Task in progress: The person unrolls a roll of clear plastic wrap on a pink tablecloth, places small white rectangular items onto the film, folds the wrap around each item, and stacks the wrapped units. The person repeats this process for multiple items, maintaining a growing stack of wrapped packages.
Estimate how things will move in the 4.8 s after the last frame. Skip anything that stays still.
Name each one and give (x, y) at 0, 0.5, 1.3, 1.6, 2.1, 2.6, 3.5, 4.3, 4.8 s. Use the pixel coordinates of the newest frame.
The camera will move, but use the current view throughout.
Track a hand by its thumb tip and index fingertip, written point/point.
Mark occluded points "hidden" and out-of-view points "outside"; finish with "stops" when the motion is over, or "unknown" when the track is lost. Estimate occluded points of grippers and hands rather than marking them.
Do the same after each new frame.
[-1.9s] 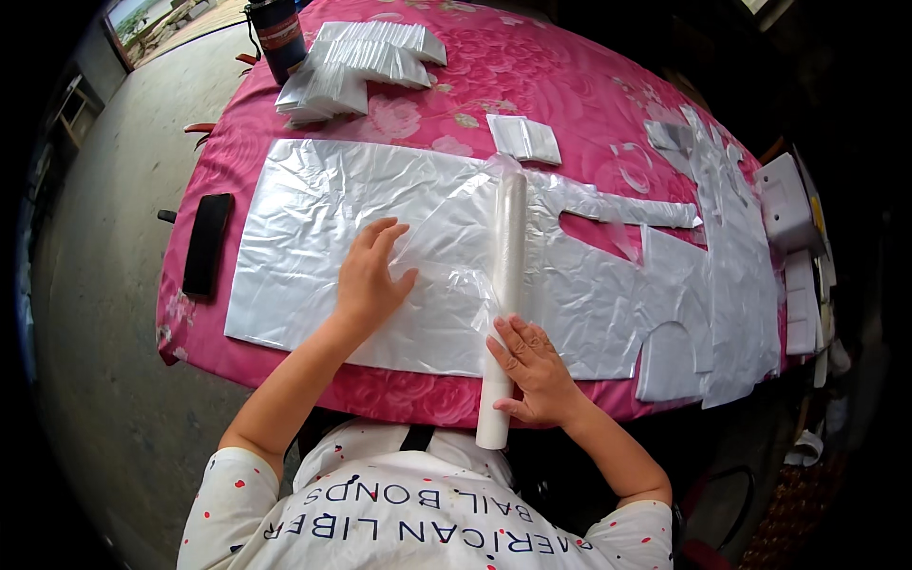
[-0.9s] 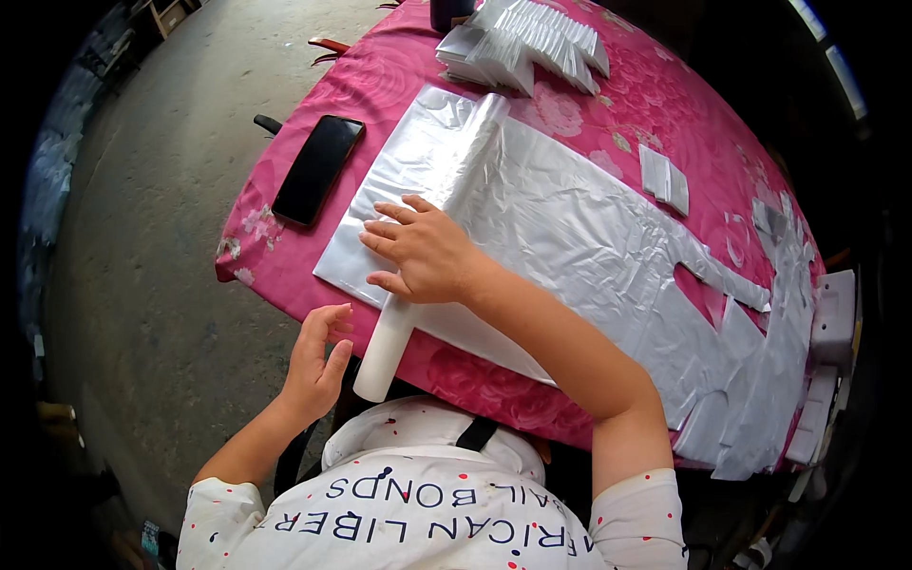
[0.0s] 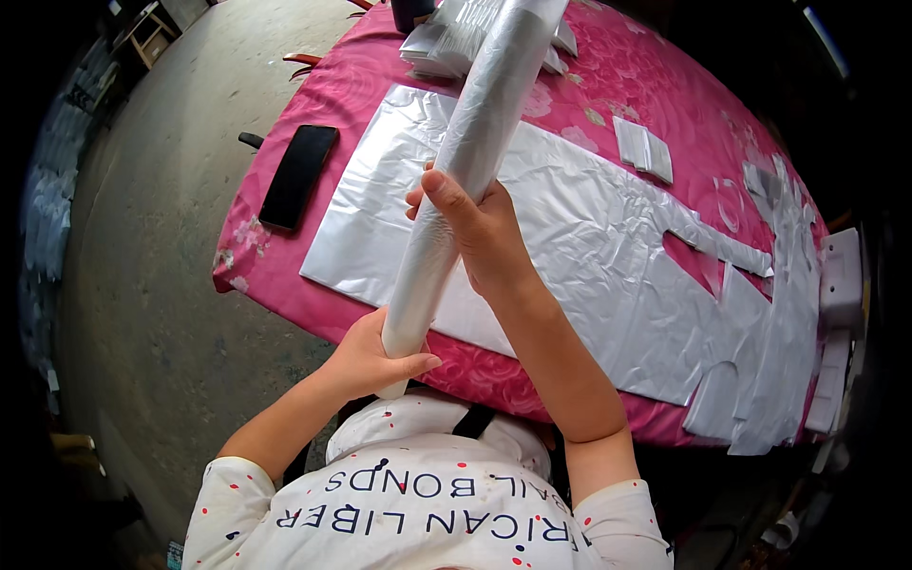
white plastic tube: (460, 178) (476, 196) (499, 221) (511, 239) (485, 313) (463, 332) (435, 376) (541, 304) (538, 318)
clear plastic bag: (473, 145) (500, 163) (527, 186) (530, 205) (508, 296) (494, 314) (611, 289) (574, 270) (562, 268)
left hand: (432, 365)/(433, 334) (455, 353)/(450, 328) (420, 361)/(473, 353) (428, 320)/(482, 360) (431, 376)/(429, 380) (413, 392)/(415, 399) (373, 405)/(381, 407) (524, 398)/(554, 348) (521, 423)/(545, 362)
right hand: (438, 173)/(428, 170) (470, 296)/(466, 235) (473, 345)/(469, 312) (459, 362)/(457, 326) (536, 335)/(539, 305) (590, 242)/(582, 246) (695, 243)/(692, 247) (627, 206)/(624, 208) (556, 344)/(563, 302)

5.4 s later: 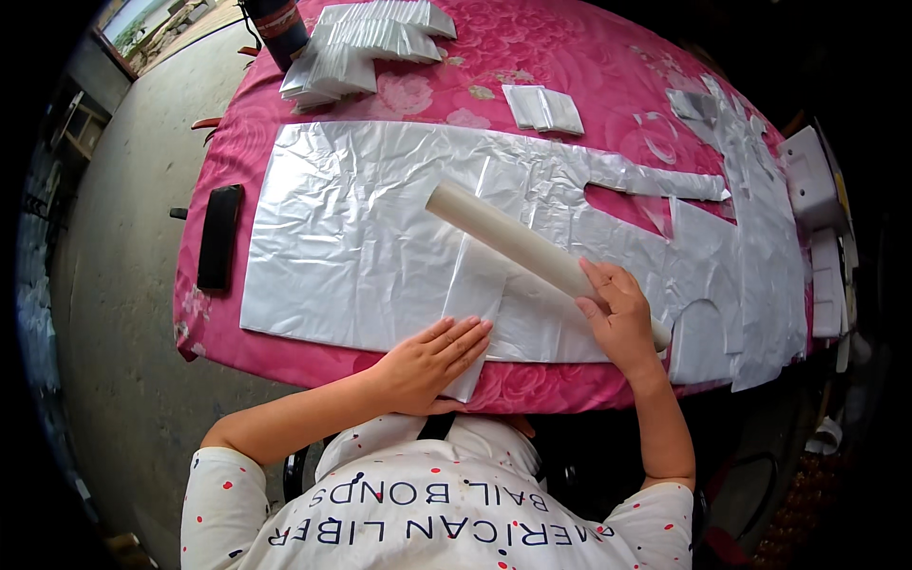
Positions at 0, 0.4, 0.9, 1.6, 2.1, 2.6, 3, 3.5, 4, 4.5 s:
white plastic tube: (544, 261) (495, 227) (501, 193) stops
clear plastic bag: (477, 278) (481, 282) (477, 282) (482, 314) (481, 279) (483, 278) (482, 275) (486, 291) (490, 301) (480, 273)
left hand: (466, 409)/(490, 346) (465, 401)/(497, 361) (448, 411)/(478, 392) (449, 356)/(474, 309) (477, 355)/(473, 290) (494, 362)/(482, 297) (474, 328)/(482, 282) (468, 340)/(489, 311) (456, 325)/(471, 278) (468, 299)/(438, 236)
right hand: (580, 306)/(584, 261) (522, 248)/(510, 212) (504, 341)/(474, 324) (503, 338)/(491, 321) (500, 292)/(502, 303) (500, 292)/(504, 305) (506, 303)/(490, 273) (513, 307)/(492, 296) (509, 310)/(503, 303) (493, 278)/(506, 297)

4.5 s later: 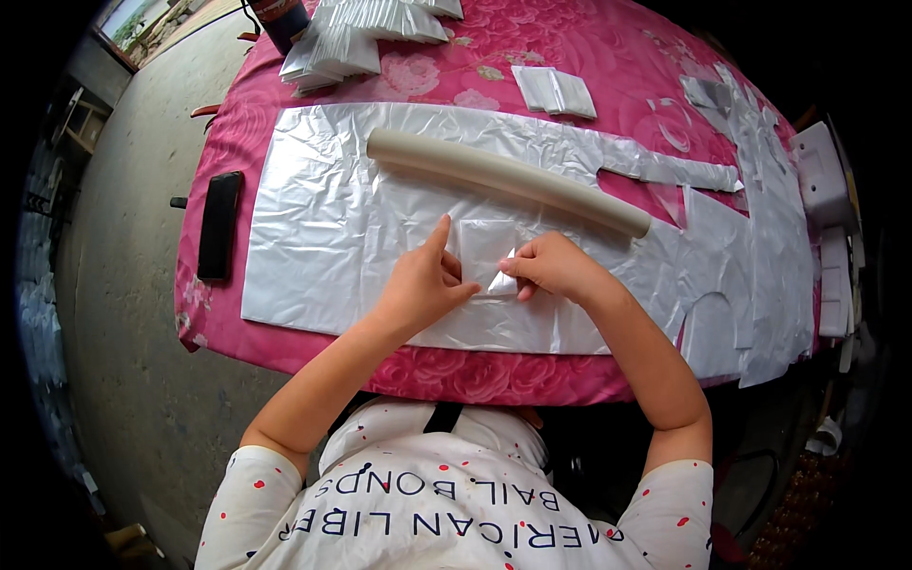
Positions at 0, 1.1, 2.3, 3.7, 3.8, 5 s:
white plastic tube: (510, 177) (510, 177) (510, 177) (566, 268) (565, 269) (565, 276)
clear plastic bag: (487, 259) (479, 306) (580, 76) hidden hidden hidden
left hand: (474, 286)/(443, 221) (495, 378)/(492, 285) (416, 370)/(412, 306) (568, 343)/(585, 291) (568, 344)/(585, 291) (292, 233)/(294, 216)
right hand: (500, 265)/(513, 284) (535, 337)/(544, 326) (605, 95)/(606, 84) (734, 308)/(738, 298) (733, 309)/(738, 299) (543, 394)/(563, 398)

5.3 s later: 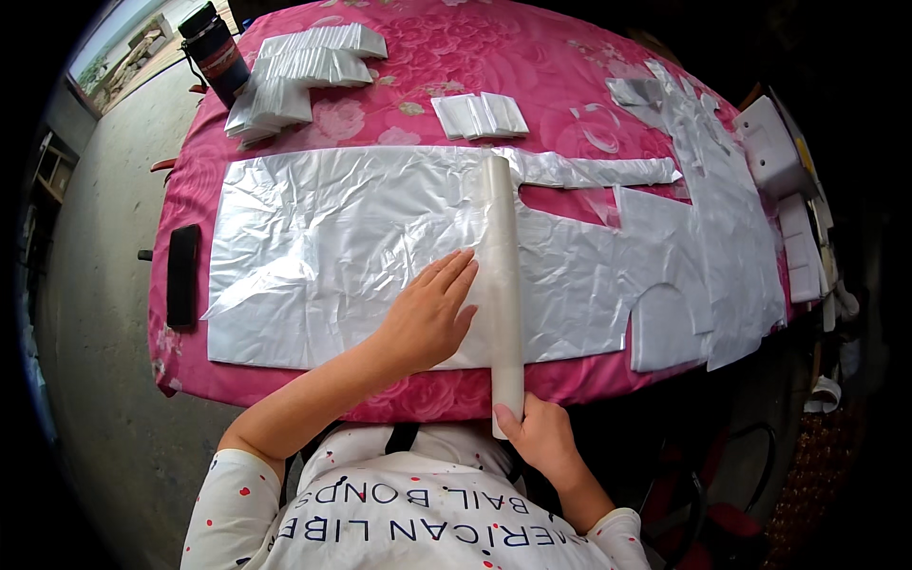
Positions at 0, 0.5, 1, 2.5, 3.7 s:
white plastic tube: (506, 292) (500, 294) (500, 294) (359, 272) (267, 293)
clear plastic bag: (392, 256) (416, 254) (399, 245) (333, 248) (247, 246)
left hand: (464, 309)/(471, 263) (480, 319)/(479, 265) (483, 322)/(480, 268) (225, 226)/(257, 208) (251, 419)/(296, 381)
right hand: (496, 408)/(514, 409) (519, 270)/(521, 305) (476, 129)/(470, 109) (291, 446)/(249, 397) (234, 249)/(245, 230)

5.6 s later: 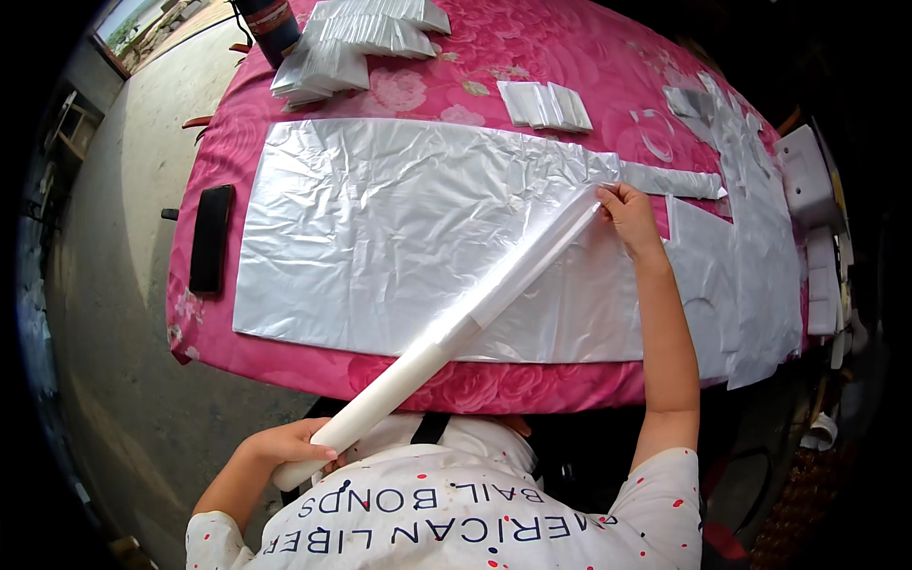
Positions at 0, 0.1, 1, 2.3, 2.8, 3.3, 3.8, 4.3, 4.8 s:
white plastic tube: (410, 373) (380, 402) (478, 309) (494, 177) stops
clear plastic bag: (520, 271) (551, 260) (476, 252) (459, 279) (455, 298) (455, 312) (462, 272) (464, 271) (468, 281)
left hand: (332, 459)/(346, 442) (326, 463)/(339, 445) (452, 414)/(476, 351) (448, 414)/(479, 377) (423, 406)/(435, 392) (426, 352)/(446, 306) (464, 346)/(455, 276) (468, 338)/(458, 275) (441, 326)/(464, 298)
right hand: (603, 189)/(600, 194) (618, 187)/(615, 191) (527, 176)/(537, 151) (490, 192)/(482, 156) (485, 348)/(460, 325) (480, 333)/(463, 313) (474, 276)/(480, 292) (486, 299)/(476, 264) (490, 293)/(470, 279)

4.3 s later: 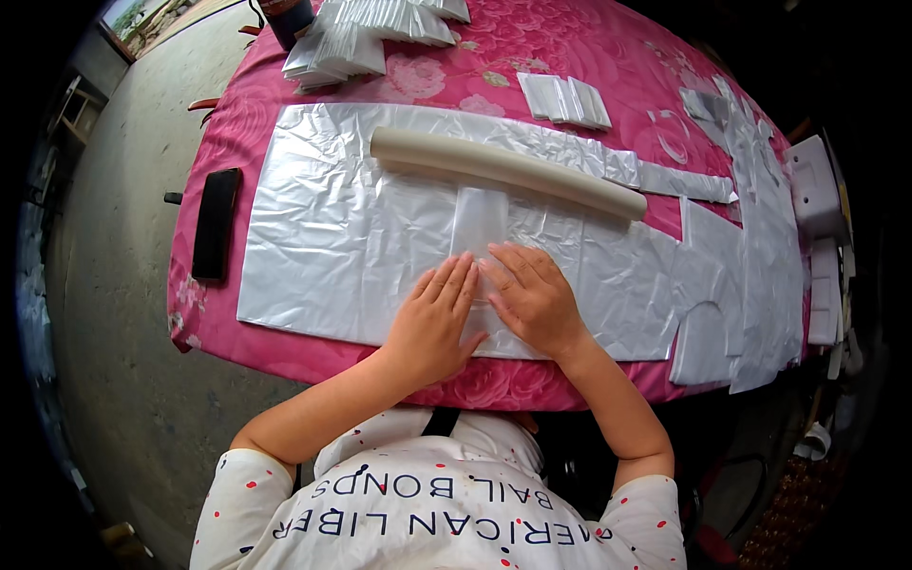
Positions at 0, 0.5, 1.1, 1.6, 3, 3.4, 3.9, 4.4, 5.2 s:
white plastic tube: (510, 168) (510, 168) (510, 168) (510, 168) (510, 168) (510, 168) (510, 168) (530, 185) (585, 277)
clear plastic bag: (479, 264) (482, 273) (466, 267) (470, 267) (356, 364) (445, 245) (588, 111) hidden hidden
left hand: (480, 332)/(472, 267) (453, 318)/(478, 291) (441, 298)/(428, 244) (463, 294)/(459, 228) (360, 401)/(369, 399) (380, 383)/(378, 352) (390, 387)/(397, 369) (464, 377)/(482, 351) (578, 374)/(588, 298)
right hand: (500, 292)/(492, 256) (504, 286)/(485, 272) (491, 282)/(492, 284) (484, 268)/(496, 286) (343, 413)/(331, 363) (479, 238)/(480, 231) (596, 114)/(617, 103) (600, 270)/(610, 226) (723, 315)/(727, 303)

